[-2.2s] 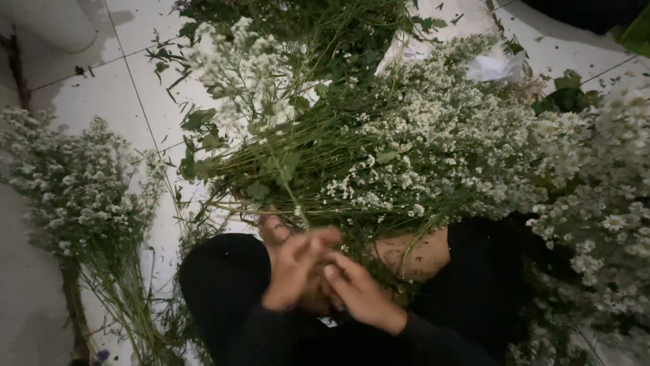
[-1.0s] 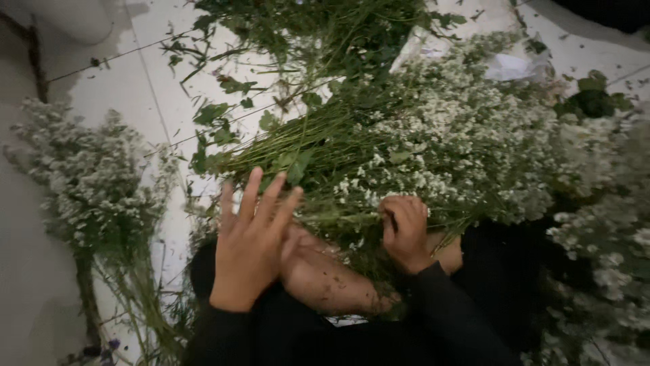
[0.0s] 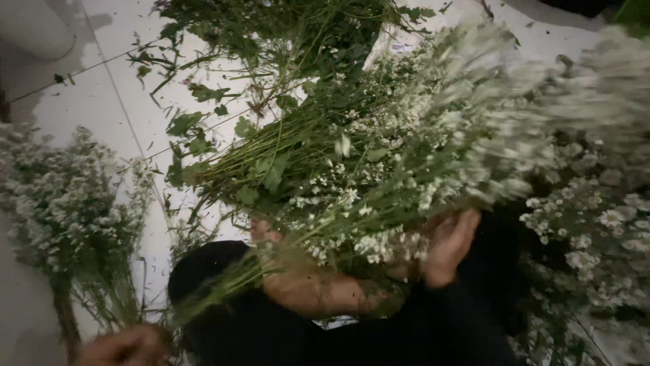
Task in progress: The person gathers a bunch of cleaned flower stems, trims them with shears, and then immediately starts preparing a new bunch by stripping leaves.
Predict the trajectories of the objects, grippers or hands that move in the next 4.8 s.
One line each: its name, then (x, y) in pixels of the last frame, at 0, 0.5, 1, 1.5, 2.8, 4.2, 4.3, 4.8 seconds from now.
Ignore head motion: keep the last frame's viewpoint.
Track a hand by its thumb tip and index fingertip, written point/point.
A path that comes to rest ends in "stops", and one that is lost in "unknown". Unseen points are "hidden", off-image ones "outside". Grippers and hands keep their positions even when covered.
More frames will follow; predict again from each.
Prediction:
bushy white flower stem: (391, 203) (393, 168) (441, 114) (274, 188) (267, 192) (208, 209) (222, 210) (233, 204)
right hand: (471, 216)/(461, 203) (376, 237)/(360, 218) (465, 189)/(444, 200) (404, 272)/(404, 251) (363, 270)/(354, 249) (410, 244)/(397, 222) (367, 260)/(361, 231) (344, 240)/(346, 227)

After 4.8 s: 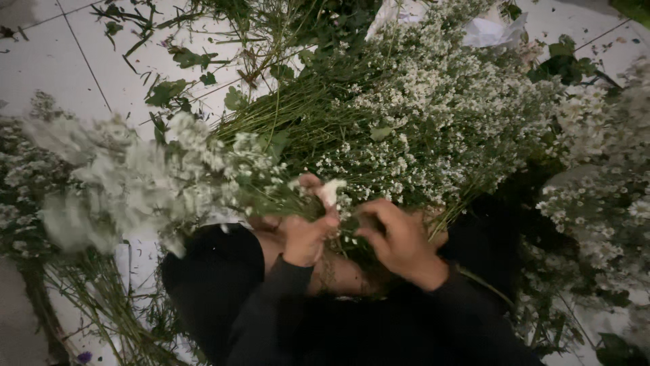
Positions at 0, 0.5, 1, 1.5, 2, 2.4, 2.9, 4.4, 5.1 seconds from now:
bushy white flower stem: (234, 185) (221, 184) (216, 188) (205, 180) (152, 186) (141, 185) (117, 188) outside hidden
left hand: (328, 212)/(326, 192) (311, 198)/(306, 226) (276, 163)/(285, 190) (258, 166)/(267, 205) (187, 162)/(197, 183) (169, 157)/(174, 193) (143, 156)/(150, 177) (31, 295)/(37, 305) (96, 274)/(84, 275)
right hand: (356, 225)/(358, 211) (361, 232)/(360, 231) (382, 253)/(361, 221) (360, 258)/(343, 258) (429, 290)/(440, 313) (480, 312)/(485, 329) (529, 302)/(532, 252) (317, 217)/(325, 180) (341, 177)/(347, 173)

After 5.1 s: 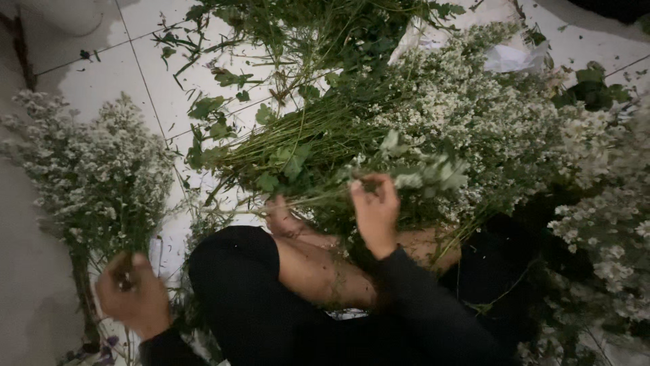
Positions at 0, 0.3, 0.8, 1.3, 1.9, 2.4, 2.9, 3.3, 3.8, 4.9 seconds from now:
white flower stem: (381, 181) (432, 133) (304, 175) (300, 166) (266, 166) (274, 169) (276, 163) (304, 150) (274, 156) (220, 168)
left hand: (136, 258)/(126, 259) (262, 212)/(287, 192) (362, 179)/(372, 160) (355, 186)/(368, 174) (303, 153)/(335, 183) (314, 163)/(338, 190) (319, 162)/(301, 181) (343, 186)/(345, 185) (322, 162)/(309, 188) (259, 157)/(263, 172)
right hand: (355, 187)/(361, 184) (401, 179)/(404, 174) (373, 211)/(392, 182) (358, 211)/(347, 205) (384, 247)/(372, 248) (364, 245)/(352, 215) (372, 241)/(365, 219) (363, 218)/(354, 214) (359, 213)/(351, 224) (421, 227)/(439, 188)

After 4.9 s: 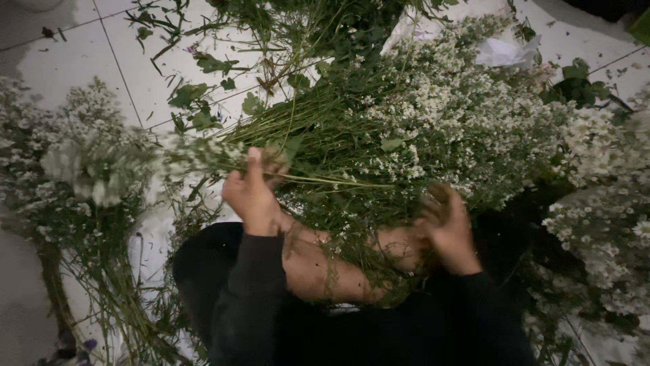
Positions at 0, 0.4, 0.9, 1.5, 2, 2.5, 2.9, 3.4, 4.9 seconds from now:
white flower stem: (208, 163) (259, 164) (195, 164) (332, 165) (233, 170) (88, 226) hidden hidden hidden
white flower stem: hidden hidden hidden hidden hidden hidden (379, 173) (433, 151) (308, 159)
left hand: (250, 152)/(255, 167) (293, 162)/(291, 178) (227, 149)/(231, 161) (342, 206)/(345, 202) (234, 267)/(238, 259) (111, 326)/(87, 332) (172, 250)/(159, 240) (377, 185)/(383, 179) (316, 155)/(334, 188)
right hand: (417, 223)/(435, 184) (370, 204)/(360, 212) (475, 211)/(492, 212) (369, 257)/(368, 255) (342, 296)/(326, 282) (350, 195)/(361, 166) (379, 175)/(388, 159) (447, 171)/(458, 162) (354, 220)/(352, 244)

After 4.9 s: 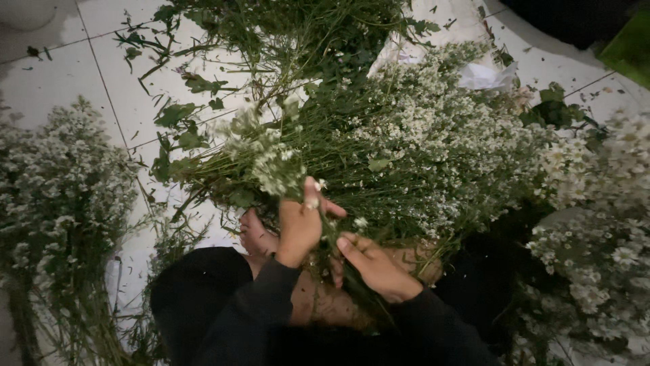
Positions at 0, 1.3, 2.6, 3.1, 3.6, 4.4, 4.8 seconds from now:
white flower stem: (295, 183) (13, 261) hidden hidden hidden hidden hidden
white flower stem: hidden hidden (408, 200) (391, 182) (314, 159) (248, 207) (196, 210)
left hand: (302, 178)/(321, 212) (52, 307)/outside (326, 215)/(330, 201) (298, 212)/(299, 207) (336, 288)/(326, 272) (275, 201)/(293, 243) (220, 201)/(230, 220)
right hand: (341, 244)/(339, 269) (397, 232)/(406, 210) (417, 200)/(424, 194) (435, 222)/(435, 220) (366, 252)/(358, 217) (307, 251)/(302, 264) (348, 303)/(351, 320)

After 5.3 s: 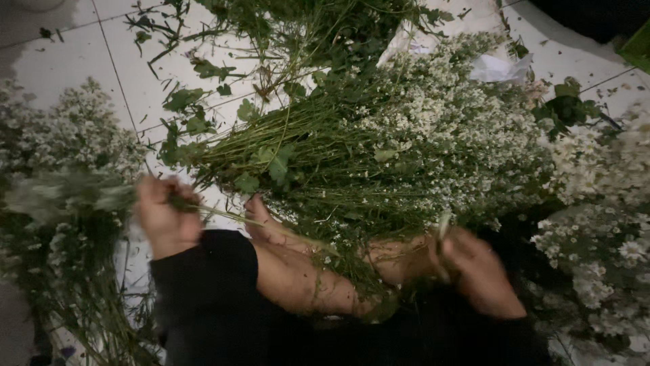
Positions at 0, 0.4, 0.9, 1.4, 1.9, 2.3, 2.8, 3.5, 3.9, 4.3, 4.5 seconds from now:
white flower stem: (137, 195) (238, 184) (285, 155) (55, 238) hidden hidden hidden hidden hidden hidden hidden
small green leafy sprig: hidden hidden hidden hidden hidden hidden (346, 217) (355, 155) (421, 192) hidden hidden
left hand: (156, 178)/(163, 185) (264, 175)/(280, 193) (284, 254)/(286, 239) (93, 286)/(55, 295) (319, 222)/(321, 197) (323, 214)/(321, 202) (306, 242)/(312, 230) (358, 192)/(362, 183) (337, 225)/(337, 210) (328, 217)/(329, 210) (298, 208)/(309, 203)
right hand: (435, 250)/(445, 247) (321, 266)/(318, 250) (322, 272)/(315, 260) (381, 209)/(383, 195) (359, 217)/(362, 206) (365, 217)/(368, 207) (378, 231)/(375, 211) (373, 239)/(370, 212) (416, 208)/(404, 209) (457, 200)/(460, 200) (462, 199)/(477, 194)

